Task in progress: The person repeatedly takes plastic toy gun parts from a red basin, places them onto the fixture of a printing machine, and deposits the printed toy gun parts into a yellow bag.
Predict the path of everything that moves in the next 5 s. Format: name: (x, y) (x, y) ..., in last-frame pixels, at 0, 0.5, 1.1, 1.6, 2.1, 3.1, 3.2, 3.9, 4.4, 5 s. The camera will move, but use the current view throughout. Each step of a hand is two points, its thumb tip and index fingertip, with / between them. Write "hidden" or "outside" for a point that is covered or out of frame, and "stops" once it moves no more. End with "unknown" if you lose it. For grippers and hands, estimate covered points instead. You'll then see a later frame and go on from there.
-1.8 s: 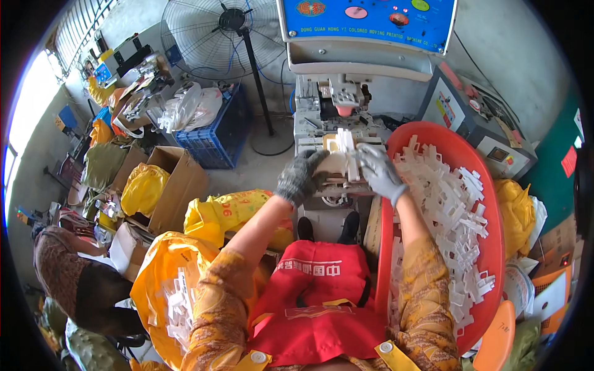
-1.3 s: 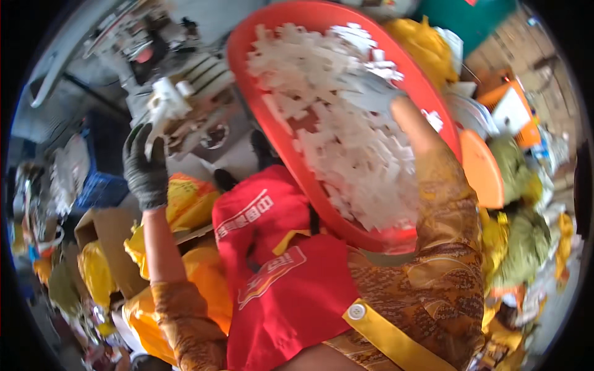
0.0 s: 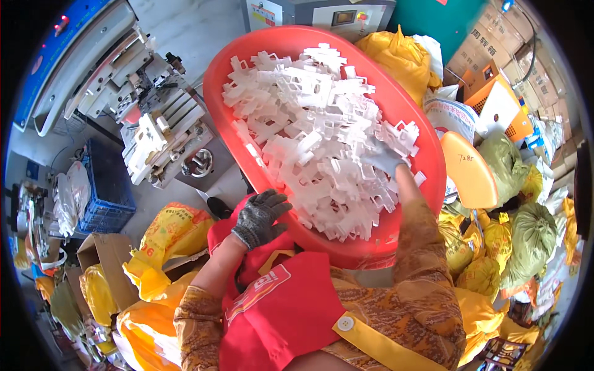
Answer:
white plastic toy gun part: (146, 142) (146, 142) (146, 142) (146, 142) (146, 142) (140, 340) (164, 364) hidden hidden hidden
white plastic toy gun part: hidden (335, 159) (238, 184) (234, 197) (212, 130) (248, 112) (224, 109) (221, 119) (150, 143) (149, 139)
left hand: (283, 227)/(290, 205) (289, 211)/(286, 197) (220, 180)/(214, 181) (214, 200)/(212, 195) (139, 186)/(133, 181) (155, 368)/(133, 354) outside (137, 265)/(120, 242) (134, 193)/(119, 179) (115, 191)/(118, 181)
right hand: (364, 159)/(371, 138) (346, 174)/(336, 168) (270, 187)/(261, 174) (268, 191)/(260, 182) (253, 131)/(242, 118) (252, 126)/(247, 113) (226, 138)/(220, 126) (262, 133)/(251, 116) (189, 131)/(172, 120) (237, 136)/(227, 122)

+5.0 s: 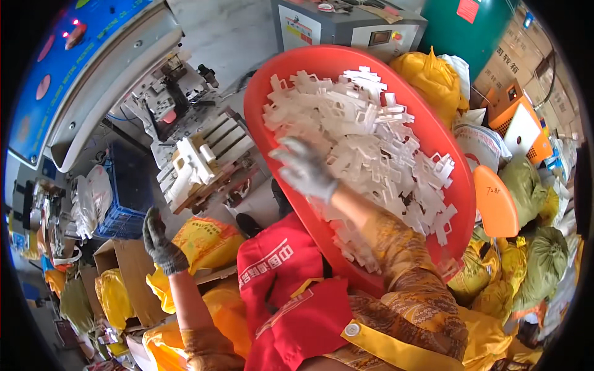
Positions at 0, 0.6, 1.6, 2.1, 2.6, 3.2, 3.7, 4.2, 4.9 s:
white plastic toy gun part: (192, 164) (192, 164) (192, 164) (197, 160) (132, 313) outside hidden hidden hidden
white plastic toy gun part: hidden (353, 140) (360, 170) (337, 155) (204, 152) (265, 175) (312, 195) (257, 205) (225, 174)
left hand: (150, 221)/(153, 209) (191, 244)/(199, 237) (198, 193)/(181, 186) (191, 176)/(173, 159) (149, 341)/(130, 330) outside outside/(170, 370) (178, 289)/(168, 273) (168, 191)/(161, 181)
right hand: (285, 170)/(276, 156) (353, 135)/(349, 127) (371, 166)/(361, 161) (337, 155)/(327, 149) (222, 152)/(208, 138) (290, 160)/(280, 149) (319, 193)/(315, 183) (261, 215)/(244, 199) (228, 172)/(203, 164)

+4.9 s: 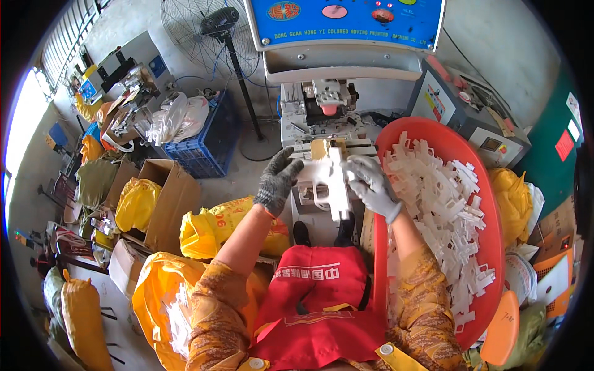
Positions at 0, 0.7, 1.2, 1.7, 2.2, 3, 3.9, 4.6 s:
white plastic toy gun part: (330, 181) hidden hidden (142, 222) stops
white plastic toy gun part: hidden hidden hidden (429, 232) (423, 259) (326, 159) stops
left hand: (297, 162)/(292, 150) (134, 212)/(130, 205) (195, 196)/(198, 190) (278, 237)/(283, 225) (298, 253)/(307, 239) (309, 165)/(303, 155) (299, 210)/(300, 203) (295, 182)/(284, 167)
right hand: (355, 182)/(345, 163) (375, 253)/(369, 235) (405, 290)/(403, 279) (434, 243)/(438, 231) (424, 267)/(430, 253) (345, 166)/(335, 151) (403, 236)/(412, 231) (424, 261)/(426, 249)

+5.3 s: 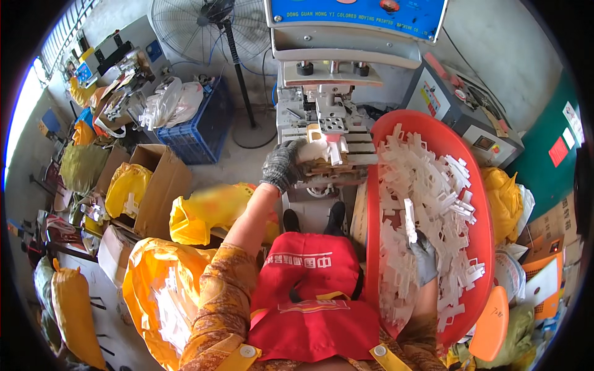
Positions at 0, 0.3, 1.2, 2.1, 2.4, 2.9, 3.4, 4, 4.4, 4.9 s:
white plastic toy gun part: (409, 220) (407, 182) (320, 146) (320, 146) (320, 146) (320, 146) (325, 142) (146, 249) hidden hidden
white plastic toy gun part: hidden hidden hidden hidden (378, 234) (347, 220) (384, 157) (313, 144) (316, 143) (302, 144)
left hand: (311, 162)/(301, 139) (309, 156)/(303, 134) (135, 289)/(128, 275) (219, 252)/(218, 236) (372, 241)/(380, 213) (340, 222)/(341, 219) (311, 146)/(305, 142) (126, 255)/(133, 253) (133, 287)/(137, 288) (157, 226)/(158, 224)
right hand: (412, 244)/(414, 232) (412, 206)/(410, 191) (353, 178)/(350, 160) (436, 201)/(436, 197) (400, 221)/(396, 216) (369, 244)/(367, 223) (400, 181)/(399, 165) (342, 150)/(334, 138) (343, 157)/(334, 144) (418, 222)/(421, 208)

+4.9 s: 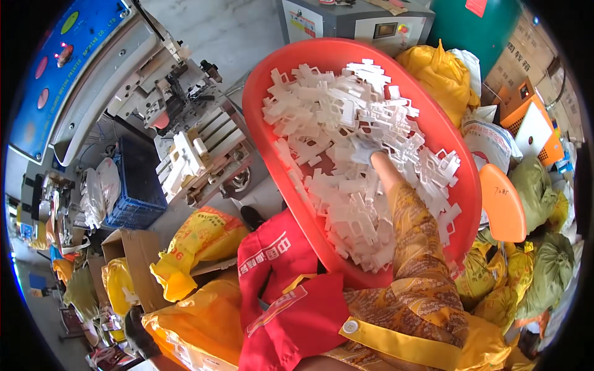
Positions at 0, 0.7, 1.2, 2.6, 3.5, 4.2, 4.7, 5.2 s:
white plastic toy gun part: (184, 160) (184, 160) (198, 153) (197, 365) hidden hidden hidden hidden
white plastic toy gun part: hidden (382, 167) (360, 148) (185, 162) (186, 165) (186, 156) (128, 268) (164, 362)
white plastic toy gun part: hidden hidden hidden hidden hidden (281, 149) (178, 167) (169, 168)
left hand: (134, 312)/(136, 309) (157, 294)/(156, 291) (178, 196)/(169, 185) outside/(167, 370) (172, 314)/(168, 308) (191, 178)/(179, 161) (138, 297)/(121, 274) outside
right hand: (351, 151)/(347, 135) (400, 166)/(397, 162) (379, 168)/(377, 161) (213, 159)/(198, 151) (318, 164)/(316, 150) (320, 155)/(308, 144) (217, 145)/(204, 139) (208, 147)/(195, 143)

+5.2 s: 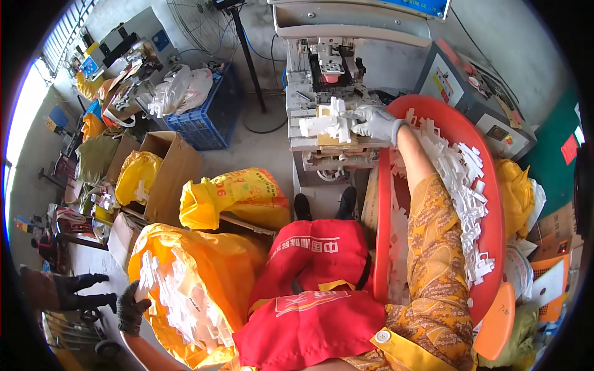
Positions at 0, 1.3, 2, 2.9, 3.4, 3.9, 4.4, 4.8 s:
white plastic toy gun part: (329, 122) (332, 130) (332, 130) (329, 122) (155, 268) hidden hidden hidden
white plastic toy gun part: hidden (433, 256) (374, 267) (391, 181) (325, 286) (314, 269) (337, 195) (336, 134)
large open yellow bag: (197, 289) (197, 289) (197, 289) (197, 289) (197, 289) (191, 284) (196, 270) (196, 269)
left hand: (151, 304)/(140, 283) (251, 248)/(256, 231) (349, 259)/(371, 239) (318, 132)/(309, 118) (143, 273)/(143, 270) (192, 212)/(172, 193) (185, 220)/(176, 209) (204, 227)/(198, 214)
right hand: (356, 131)/(344, 119) (445, 238)/(442, 229) (370, 236)/(353, 233) (404, 195)/(389, 196) (351, 292)/(335, 281) (338, 280)/(328, 265) (361, 216)/(356, 191) (367, 147)/(357, 129)

